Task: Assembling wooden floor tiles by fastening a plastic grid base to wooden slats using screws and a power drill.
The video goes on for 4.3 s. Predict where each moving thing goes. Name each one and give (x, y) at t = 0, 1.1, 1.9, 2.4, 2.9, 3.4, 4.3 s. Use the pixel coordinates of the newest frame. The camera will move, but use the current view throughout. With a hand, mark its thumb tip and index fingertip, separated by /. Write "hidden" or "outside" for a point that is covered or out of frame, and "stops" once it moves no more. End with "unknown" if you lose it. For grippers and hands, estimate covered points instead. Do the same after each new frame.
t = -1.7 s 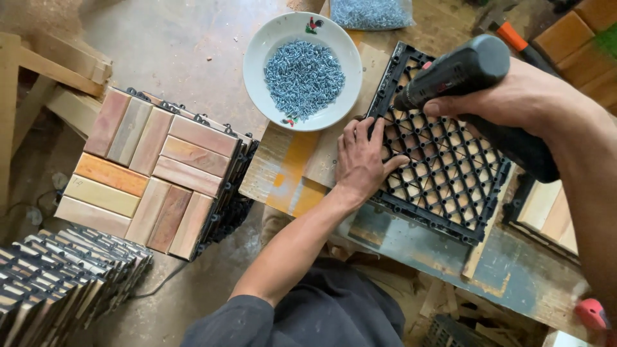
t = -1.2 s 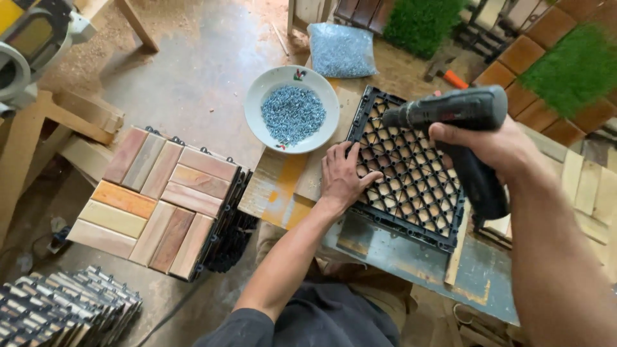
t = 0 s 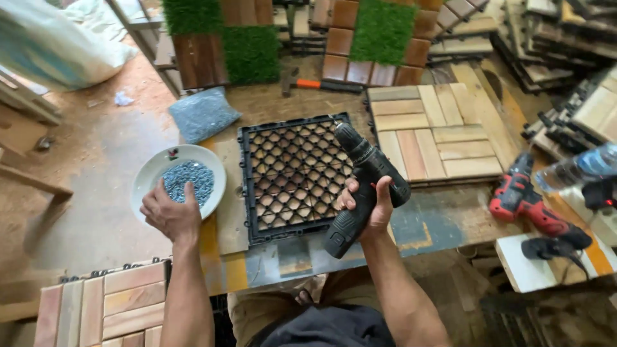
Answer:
black cordless drill: (369, 180) (454, 195) (505, 193) (509, 199) (512, 201) (524, 200) (480, 199)
red and black cordless drill: (525, 200) (525, 200) outside outside outside outside (486, 269)
left hand: (189, 185)/(162, 181) (466, 211)/(467, 195) (519, 204)/(506, 187) (517, 210)/(506, 206) (522, 209)/(494, 205) (524, 215)/(496, 236) (408, 207)/(404, 211)
right hand: (393, 179)/(354, 187) (529, 211)/(540, 186) outside outside outside/(533, 337) outside/(555, 343) (460, 278)/(455, 262)

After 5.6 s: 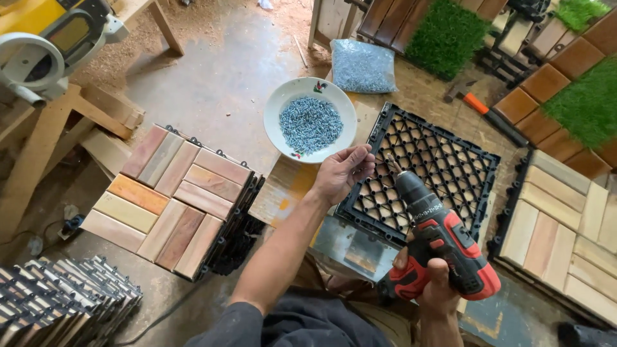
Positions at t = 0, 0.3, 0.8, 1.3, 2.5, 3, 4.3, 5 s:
red and black cordless drill: (443, 246) (436, 254) (443, 254) (449, 265) (446, 141) (429, 126) (467, 236) (460, 168)
small silver screw: (372, 154) (379, 169) (387, 176) (392, 170) (373, 146) hidden hidden hidden
left hand: (362, 152)/(370, 149) (371, 159)/(380, 165) (388, 162)/(392, 170) (386, 160)/(397, 167) (392, 183)/(370, 156) (391, 182)/(370, 155) (383, 158)/(391, 162) (379, 194)/(366, 157)
right hand: (437, 261)/(412, 235) (426, 270)/(445, 220) (418, 270)/(455, 227) (424, 275)/(467, 239) (419, 148)/(422, 142) (407, 150)/(399, 136) (443, 244)/(460, 205) (428, 175)/(427, 159)

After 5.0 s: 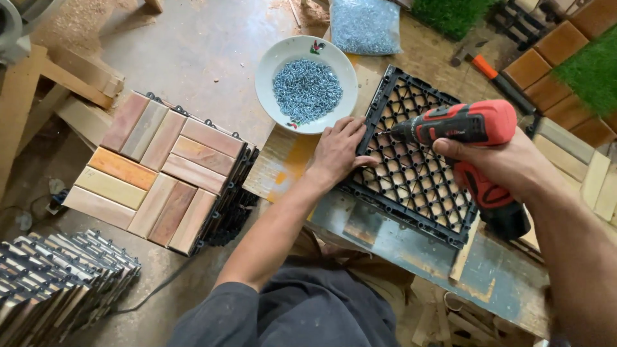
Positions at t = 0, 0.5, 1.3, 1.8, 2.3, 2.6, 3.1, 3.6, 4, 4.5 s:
red and black cordless drill: (470, 137) (447, 112) (437, 118) (472, 201) (450, 230) (448, 228) (449, 230) (463, 211) (459, 161) (435, 132)
left hand: (378, 164)/(364, 125) (379, 166)/(363, 128) (329, 108)/(319, 93) (317, 97)/(316, 92) (371, 143)/(373, 146) (372, 141)/(374, 147) (372, 143)/(377, 151) (365, 137)/(368, 147) (374, 205)/(364, 136) (375, 204)/(363, 137)
right hand: (435, 145)/(434, 127) (409, 134)/(410, 123) (407, 142)/(407, 122) (454, 204)/(465, 190) (426, 237)/(448, 195) (426, 236)/(427, 225) (424, 239)/(436, 203) (440, 229)/(463, 172) (431, 169)/(434, 154) (405, 162)/(403, 138)

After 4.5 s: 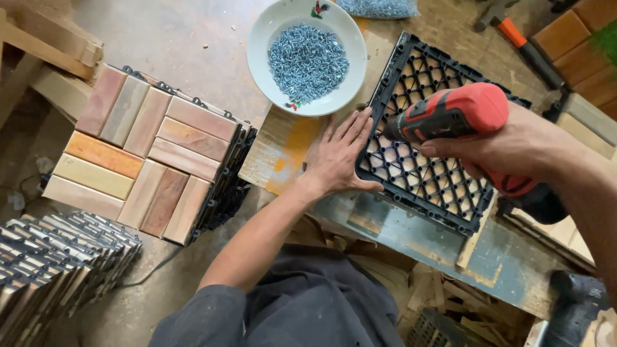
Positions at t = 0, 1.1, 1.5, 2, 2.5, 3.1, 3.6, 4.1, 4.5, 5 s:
red and black cordless drill: (463, 120) (541, 216) (542, 254) (502, 273) (514, 273) (531, 209) (519, 177) (506, 195) (537, 235) (520, 248)
small silver screw: hidden hidden hidden (414, 170) (422, 179) (431, 176) hidden hidden hidden hidden
left hand: (383, 190)/(372, 117) (316, 70)/(311, 71) (319, 71)/(316, 76) (406, 163)/(411, 166) (422, 173)/(422, 187) (416, 195)/(409, 131) (351, 98)/(350, 78) (318, 72)/(311, 74) (411, 146)/(415, 125) (427, 145)/(433, 146)
right hand: (425, 155)/(422, 125) (533, 218)/(519, 194) (538, 264)/(518, 232) (493, 284)/(484, 249) (479, 284)/(514, 236) (492, 214)/(489, 185) (472, 194)/(475, 173) (478, 221)/(472, 166) (511, 239)/(510, 222) (492, 251)/(496, 237)

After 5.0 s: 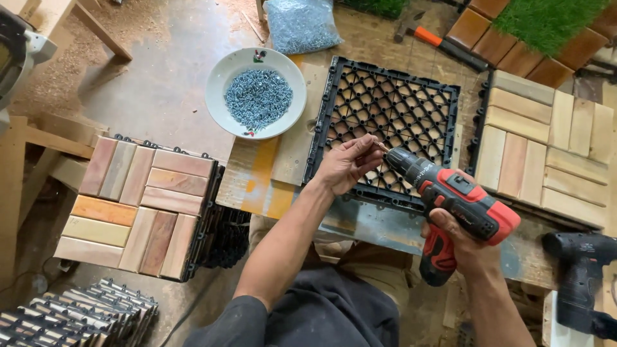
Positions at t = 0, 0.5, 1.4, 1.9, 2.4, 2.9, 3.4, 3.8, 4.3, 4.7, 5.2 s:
red and black cordless drill: (458, 202) (466, 191) (426, 96) (415, 102) (451, 132) (488, 215) (490, 234) (508, 168) (472, 137) (454, 129) (456, 137)
small silver screw: hidden hidden hidden hidden hidden (393, 146) (399, 166) (412, 146) (393, 141) hidden hidden
left hand: (368, 139)/(377, 139) (366, 135)/(377, 155) (385, 164)/(353, 111) (367, 138)/(353, 110) (265, 103)/(261, 104) (382, 147)/(387, 143) (394, 162)/(396, 165) (401, 172)/(378, 117) (404, 174)/(379, 118) (378, 128)/(370, 112) (270, 110)/(266, 108)
right hand: (434, 211)/(439, 199) (439, 210)/(454, 151) (394, 123)/(397, 109) (391, 133)/(392, 114) (420, 151)/(423, 131) (464, 225)/(473, 190) (460, 255)/(484, 198) (474, 176)/(478, 169) (435, 157)/(432, 141) (430, 158)/(424, 136) (432, 162)/(431, 137)

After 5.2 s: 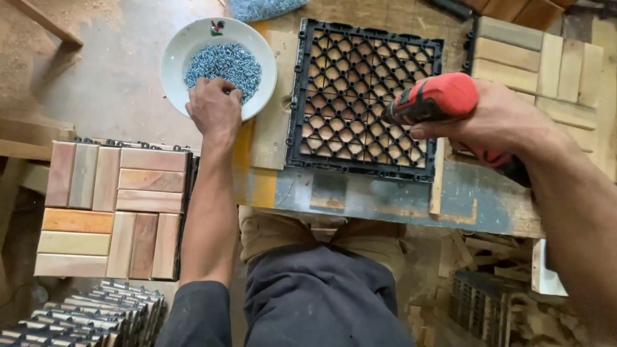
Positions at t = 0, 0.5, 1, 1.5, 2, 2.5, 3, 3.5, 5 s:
red and black cordless drill: (439, 104) (506, 164) (508, 173) (513, 173) (501, 115) (490, 85) (471, 111) (506, 141) (473, 55)
small silver screw: hidden hidden (404, 106) (410, 122) (410, 111) hidden hidden hidden hidden
left hand: (238, 92)/(234, 90) (246, 71)/(240, 63) (400, 100)/(404, 108) (413, 112)/(413, 130) (355, 109)/(367, 93) (369, 104)/(373, 100) (369, 105)/(370, 103) (383, 89)/(392, 96) (393, 115)/(360, 65)
right hand: (414, 135)/(412, 106) (474, 168)/(481, 168) (481, 181)/(478, 176) (480, 199)/(500, 134) (465, 128)/(467, 112) (452, 109)/(462, 106) (447, 137)/(445, 97) (473, 150)/(477, 149) (428, 80)/(444, 73)

